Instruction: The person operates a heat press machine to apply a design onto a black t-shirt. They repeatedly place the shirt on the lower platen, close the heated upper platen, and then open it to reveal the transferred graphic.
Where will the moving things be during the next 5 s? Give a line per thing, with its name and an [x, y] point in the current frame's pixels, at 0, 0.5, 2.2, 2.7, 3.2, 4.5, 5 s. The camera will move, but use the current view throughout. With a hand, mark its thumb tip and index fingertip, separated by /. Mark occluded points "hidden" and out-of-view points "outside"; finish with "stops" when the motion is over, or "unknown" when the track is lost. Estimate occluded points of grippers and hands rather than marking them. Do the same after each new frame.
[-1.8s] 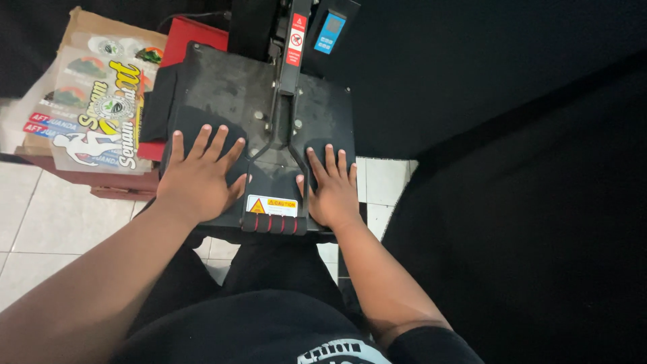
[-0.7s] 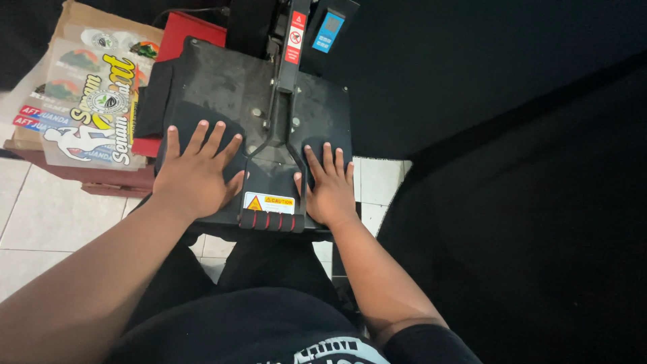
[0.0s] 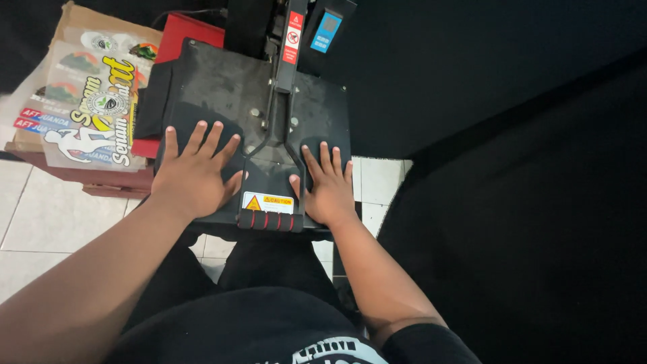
left hand: [243, 169]/[237, 133] [242, 167]/[233, 121] [270, 268]/[283, 290] unknown
right hand: [291, 177]/[304, 148] [295, 177]/[321, 139] [296, 174]/[307, 147] [295, 177]/[305, 148] [296, 179]/[306, 152] stops

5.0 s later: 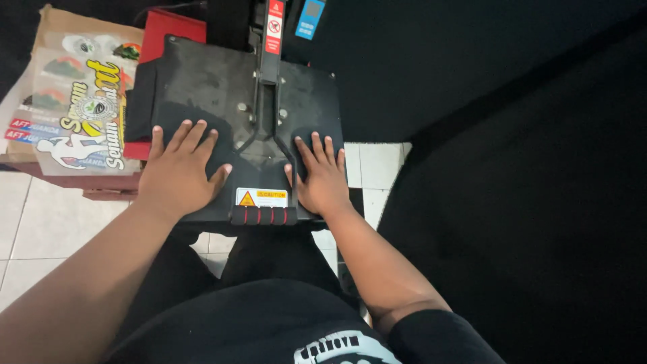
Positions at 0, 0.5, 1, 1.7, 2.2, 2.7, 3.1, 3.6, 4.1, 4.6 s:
left hand: [228, 168]/[215, 135] [236, 173]/[229, 138] [232, 169]/[227, 132] [222, 160]/[183, 129] [221, 177]/[189, 140] [229, 181]/[198, 139] [230, 179]/[198, 139] [229, 181]/[211, 142] [246, 200]/[249, 173] [229, 184]/[200, 146]
right hand: [287, 168]/[296, 139] [286, 170]/[293, 142] [284, 160]/[294, 134] [313, 168]/[323, 144] [313, 168]/[324, 144] [291, 190]/[304, 156] [296, 194]/[291, 164] [303, 181]/[302, 154] stops

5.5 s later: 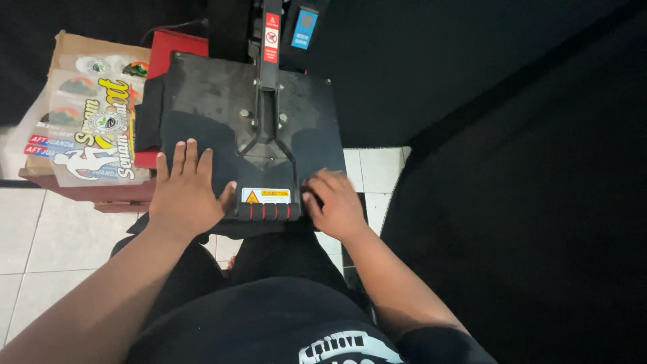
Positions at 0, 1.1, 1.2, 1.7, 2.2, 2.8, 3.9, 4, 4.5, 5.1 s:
black heat press upper platen with handle: [251, 135] [251, 135] [251, 135] [252, 133] [251, 139] [254, 138] [257, 138] [256, 138] [266, 115] [265, 75]
left hand: [233, 185]/[205, 149] [229, 187]/[213, 151] [229, 186]/[214, 152] [229, 186]/[216, 153] [230, 188]/[217, 153] [220, 194]/[215, 166] [172, 201]/[186, 186] [169, 198]/[183, 183] [130, 136]/[165, 135] [115, 50]/[162, 66]
right hand: [302, 196]/[305, 182] [272, 214]/[272, 203] [272, 218]/[270, 203] [272, 214]/[269, 203] [334, 188]/[333, 172] [352, 203]/[346, 204] [355, 203]/[347, 202] [360, 200]/[354, 200] [398, 154]/[377, 142] [416, 104]/[402, 109]

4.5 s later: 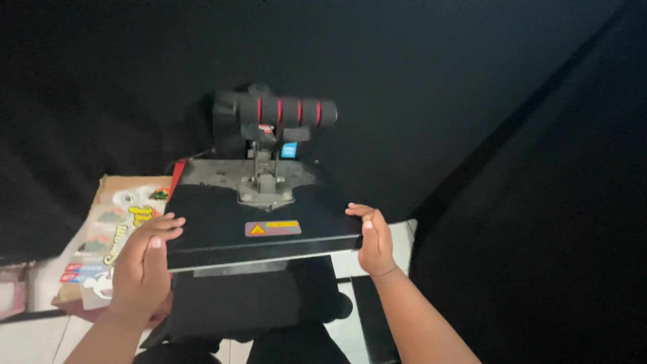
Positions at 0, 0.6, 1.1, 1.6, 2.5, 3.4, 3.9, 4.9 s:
black heat press upper platen with handle: [263, 207] [259, 178] stops
left hand: [154, 237]/[180, 233] [149, 181]/[180, 185] [192, 287]/[203, 261] [215, 292]/[206, 267] [207, 301]/[201, 275] [210, 299]/[198, 279] [210, 300]/[199, 278] [211, 325]/[214, 296]
right hand: [369, 221]/[351, 215] [372, 180]/[362, 186] [325, 273]/[310, 255] [286, 277]/[279, 258] [289, 284]/[280, 266] [286, 283]/[279, 265] [287, 282]/[278, 265] [313, 275]/[321, 250]

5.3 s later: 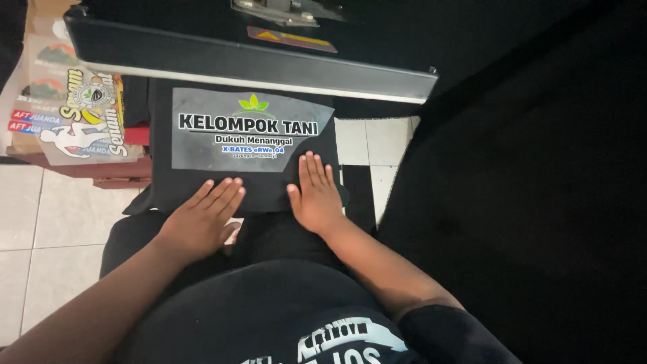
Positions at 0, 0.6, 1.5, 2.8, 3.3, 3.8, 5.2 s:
black heat press upper platen with handle: [256, 34] [256, 34] [256, 34] [245, 118] [248, 114] [246, 117] [246, 109]
left hand: [241, 223]/[244, 191] [177, 222]/[169, 187] outside/[57, 23] [160, 177]/[136, 183] [157, 177]/[132, 183] [201, 148]/[183, 109] [227, 146]/[196, 91]
right hand: [289, 188]/[303, 159] [313, 175]/[321, 148] [449, 76]/[439, 38] [346, 177]/[357, 180] [343, 174]/[355, 181] [307, 152]/[314, 124] [295, 145]/[312, 102]

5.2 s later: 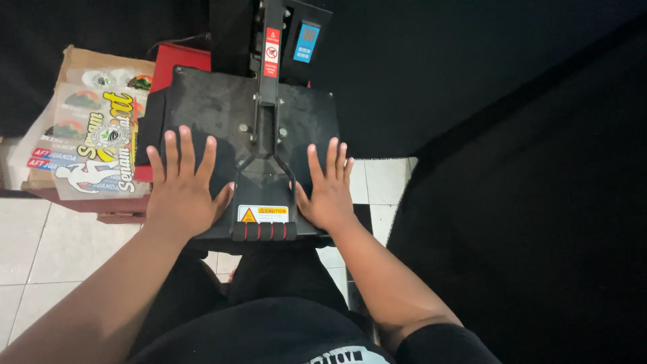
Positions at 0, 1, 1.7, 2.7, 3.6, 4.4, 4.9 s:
left hand: [233, 183]/[210, 135] [232, 184]/[216, 137] [230, 183]/[214, 136] [231, 185]/[216, 137] [232, 182]/[219, 137] [233, 185]/[226, 150] [231, 185]/[218, 140]
right hand: [296, 184]/[313, 145] [297, 183]/[308, 146] [297, 181]/[308, 143] [298, 181]/[307, 144] [296, 181]/[305, 147] [295, 182]/[296, 153] [297, 180]/[306, 144]

